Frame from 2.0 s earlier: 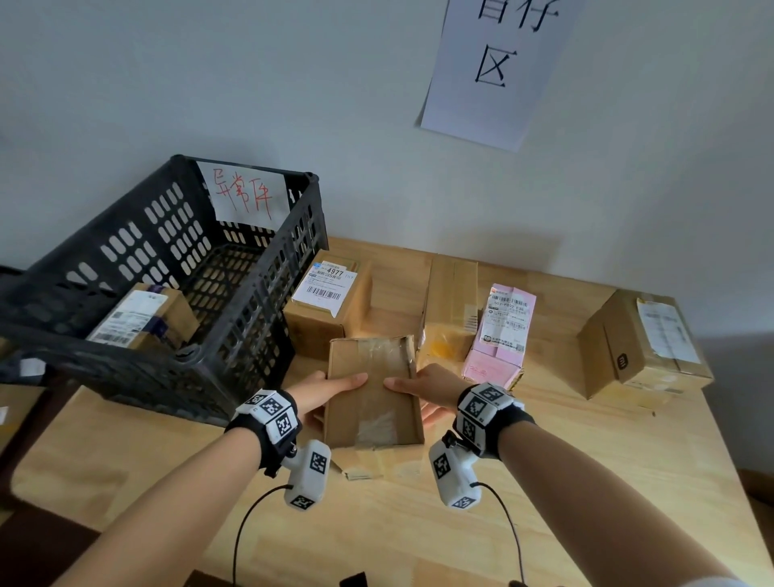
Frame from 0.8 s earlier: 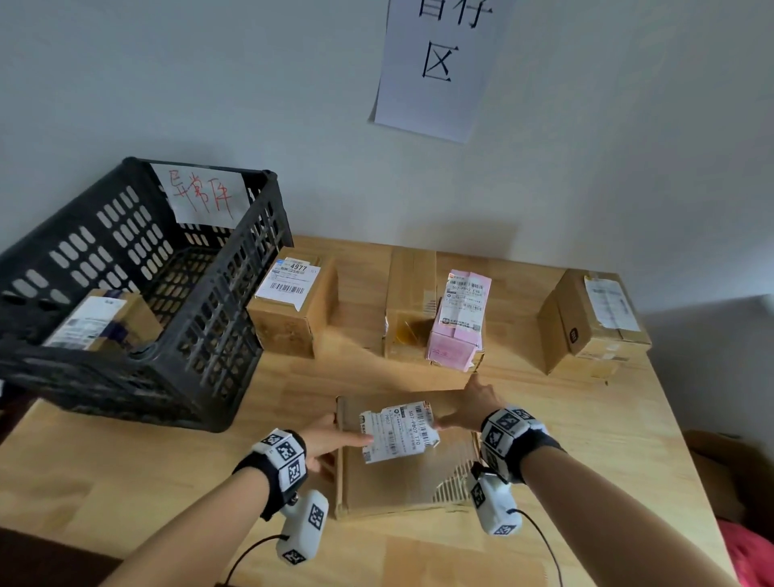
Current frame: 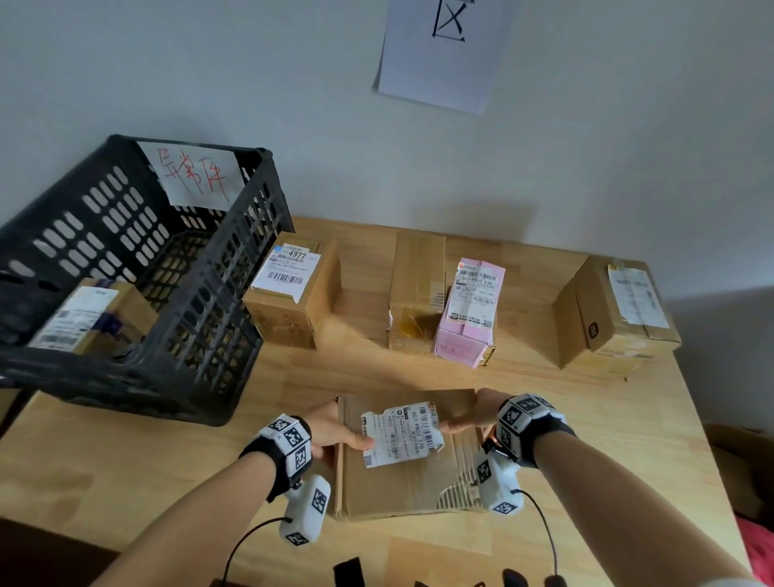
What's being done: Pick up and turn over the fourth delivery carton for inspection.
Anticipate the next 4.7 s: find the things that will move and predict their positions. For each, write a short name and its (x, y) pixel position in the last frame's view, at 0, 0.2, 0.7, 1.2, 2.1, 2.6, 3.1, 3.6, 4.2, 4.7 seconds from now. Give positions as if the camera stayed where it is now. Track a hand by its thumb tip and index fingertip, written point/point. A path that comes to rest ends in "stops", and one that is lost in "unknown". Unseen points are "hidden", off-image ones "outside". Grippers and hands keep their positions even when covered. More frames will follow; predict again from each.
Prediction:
large brown carton with torn white label: (408, 454) (407, 451) (409, 454) (372, 446) (357, 431) (355, 432) (368, 460) (362, 471) (348, 475) (339, 433)
left hand: (377, 451)/(372, 427) (377, 449)/(372, 425) (378, 452)/(347, 399) (318, 466)/(299, 395) (340, 461)/(324, 413) (334, 446)/(318, 415) (294, 379)/(310, 418) (331, 453)/(319, 439) (331, 436)/(326, 472) (296, 386)/(311, 390)
right hand: (437, 429)/(459, 417) (438, 427)/(459, 415) (436, 427)/(468, 429) (436, 415)/(436, 421) (369, 422)/(383, 386) (368, 417)/(382, 381) (391, 392)/(392, 416) (375, 446)/(386, 424) (367, 428)/(390, 464) (398, 364)/(396, 405)

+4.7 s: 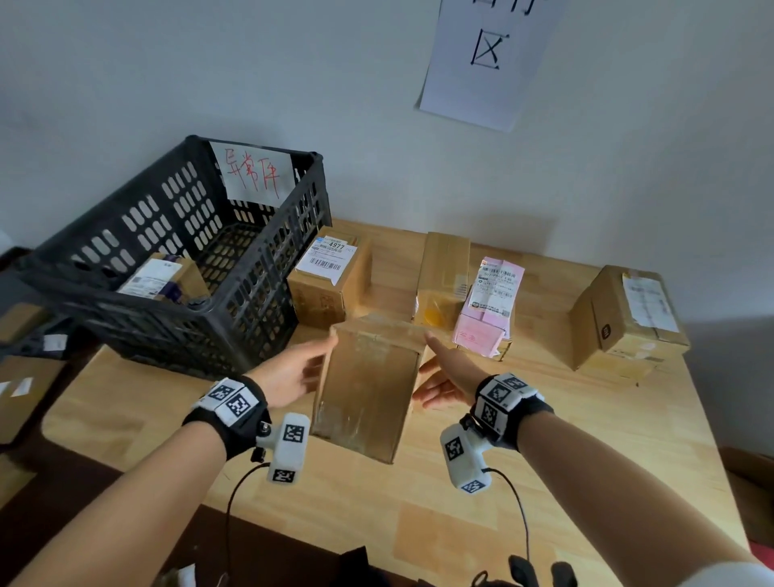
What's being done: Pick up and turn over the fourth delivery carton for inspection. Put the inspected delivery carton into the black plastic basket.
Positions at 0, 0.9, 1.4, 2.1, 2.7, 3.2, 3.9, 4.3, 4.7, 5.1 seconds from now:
large brown carton with torn white label: (369, 387) (375, 371) (395, 404) (380, 405) (340, 280) (273, 211) (173, 207) (153, 221) (162, 237) (157, 192)
left hand: (339, 339)/(347, 349) (293, 355)/(303, 359) (337, 347)/(330, 351) (356, 328)/(348, 343) (295, 251)/(311, 233) (214, 145)/(247, 126) (81, 133)/(138, 162) (87, 174)/(105, 186) (110, 199)/(121, 216) (123, 210)/(140, 205)
right hand: (425, 333)/(419, 373) (401, 313)/(391, 325) (444, 325)/(432, 348) (423, 353)/(448, 336) (395, 242)/(394, 249) (312, 159)/(339, 137) (200, 85)/(211, 119) (180, 88)/(196, 135) (202, 145)/(224, 180) (175, 125)/(175, 156)

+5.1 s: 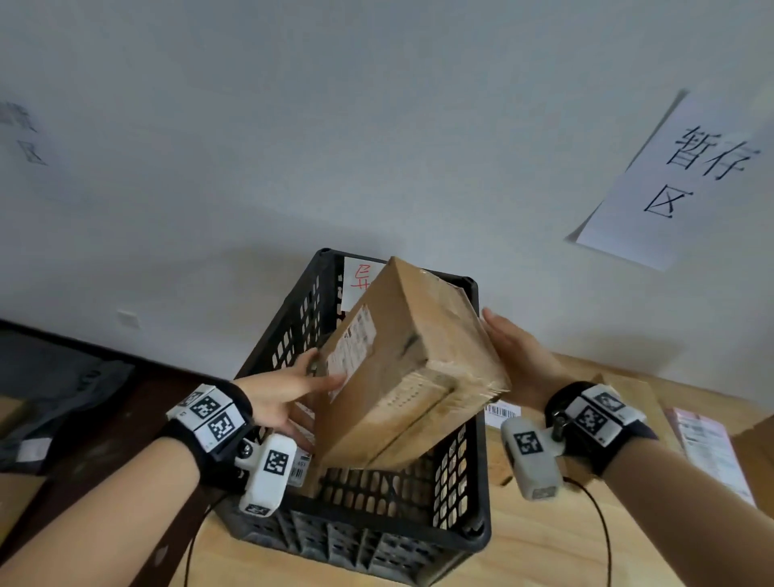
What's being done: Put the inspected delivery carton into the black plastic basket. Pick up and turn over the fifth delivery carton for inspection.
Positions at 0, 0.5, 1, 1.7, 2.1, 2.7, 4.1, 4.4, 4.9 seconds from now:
large brown carton with torn white label: (403, 367) (386, 343) (378, 396) (379, 451) (378, 453) (382, 455) (402, 452) stops
small brown carton with 4977 label: (499, 436) (499, 436) (499, 436) (499, 436) (499, 436) (499, 436) (502, 417) (516, 430) (590, 536)
left hand: (349, 385)/(331, 360) (337, 357)/(337, 372) (348, 380)/(347, 370) (371, 396)/(334, 412) (367, 394)/(336, 410) (360, 385)/(344, 405) (501, 417)/(484, 417) (515, 440)/(504, 445) (617, 559)/(597, 562)
right hand: (479, 308)/(440, 329) (432, 305)/(435, 300) (424, 322)/(409, 361) (397, 412)/(406, 419) (402, 421)/(407, 428) (408, 399)/(422, 410) (556, 434)/(543, 429) (562, 437)/(550, 439) (646, 537)/(641, 548)

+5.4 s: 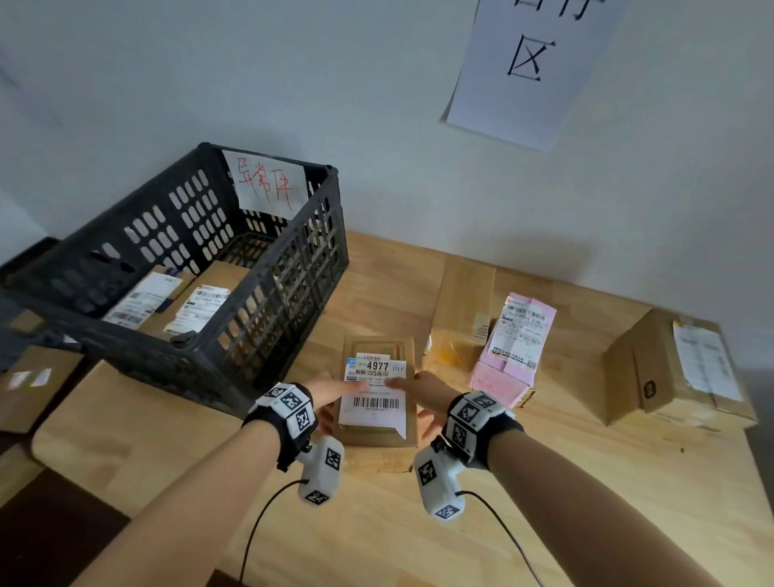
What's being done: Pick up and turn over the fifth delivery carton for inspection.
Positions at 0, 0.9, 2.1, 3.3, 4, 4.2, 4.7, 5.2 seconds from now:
small brown carton with 4977 label: (376, 401) (370, 387) (351, 385) (364, 381) (360, 387) (360, 388) (359, 382) (357, 402)
left hand: (375, 387)/(355, 403) (363, 378)/(361, 347) (337, 336)/(334, 350) (362, 358)/(350, 368) (363, 356)/(339, 371) (361, 357)/(339, 373) (330, 307)/(328, 337) (357, 390)/(339, 383)
right hand: (388, 381)/(396, 388) (375, 381)/(389, 370) (389, 351)/(399, 365) (376, 359)/(384, 368) (391, 366)/(389, 343) (387, 368)/(386, 346) (406, 335)/(409, 353) (362, 387)/(383, 392)

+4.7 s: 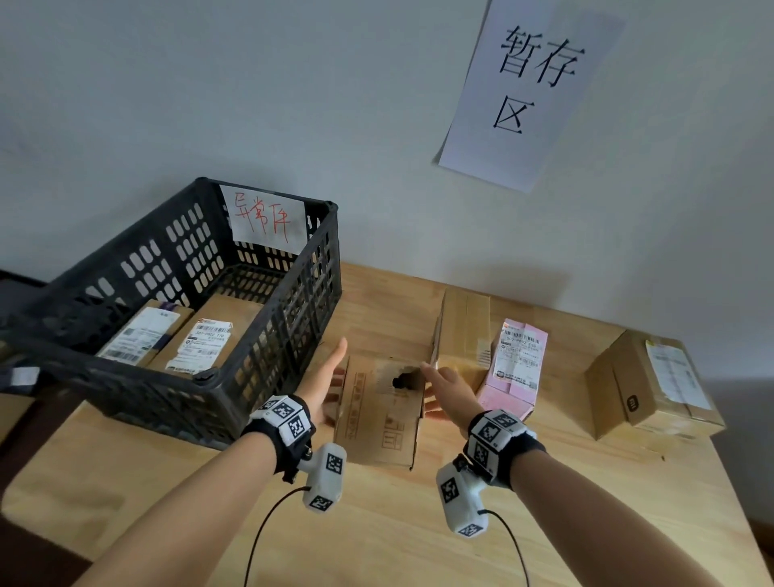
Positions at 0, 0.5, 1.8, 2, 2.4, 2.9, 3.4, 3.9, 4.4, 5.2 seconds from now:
small brown carton with 4977 label: (380, 411) (378, 432) (378, 434) (377, 433) (383, 440) (377, 460) (390, 460) (392, 461) (376, 410) (375, 411)
left hand: (352, 339)/(339, 368) (377, 420)/(353, 413) (375, 420)/(352, 411) (375, 419)/(356, 411) (339, 412)/(340, 411) (371, 437)/(310, 416) (369, 442)/(359, 430) (375, 447)/(361, 435) (357, 368)/(343, 383) (363, 395)/(337, 396)
right hand: (422, 363)/(422, 380) (381, 416)/(398, 419) (391, 394)/(400, 416) (387, 393)/(400, 421) (415, 400)/(412, 430) (404, 407)/(412, 415) (395, 439)/(412, 442) (393, 444)/(415, 439) (406, 375)/(419, 391) (392, 400)/(399, 401)

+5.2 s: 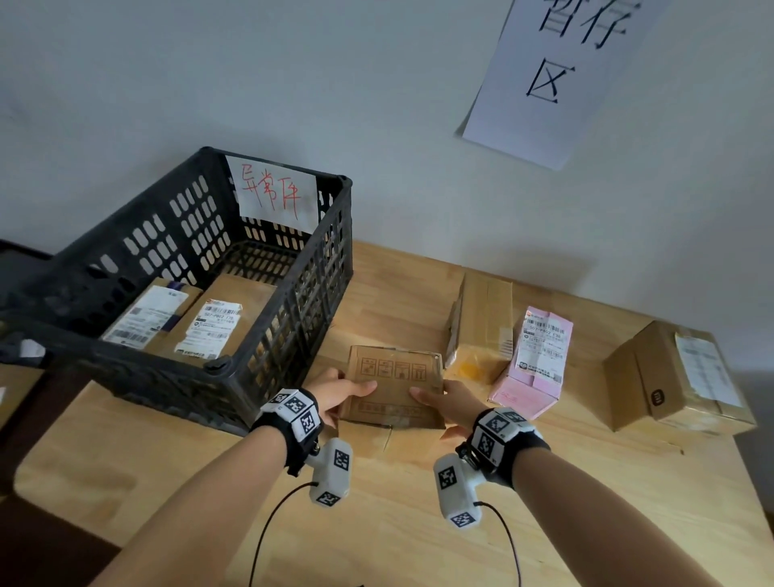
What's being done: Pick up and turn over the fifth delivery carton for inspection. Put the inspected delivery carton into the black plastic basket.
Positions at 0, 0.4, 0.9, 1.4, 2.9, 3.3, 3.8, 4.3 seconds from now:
small brown carton with 4977 label: (392, 401) (417, 429) (436, 443) (450, 446) (415, 474) (419, 358) (348, 208) (212, 152)
left hand: (381, 384)/(352, 383) (385, 399)/(380, 402) (398, 447)/(346, 410) (417, 450)/(404, 434) (415, 480)/(398, 476) (402, 384)/(382, 343) (301, 235)/(303, 190) (173, 168)/(175, 138)
right hand: (411, 390)/(417, 390) (446, 419)/(441, 421) (489, 432)/(492, 437) (482, 423)/(477, 440) (436, 462)/(428, 465) (443, 341)/(448, 351) (379, 191)/(392, 205) (227, 137)/(256, 142)

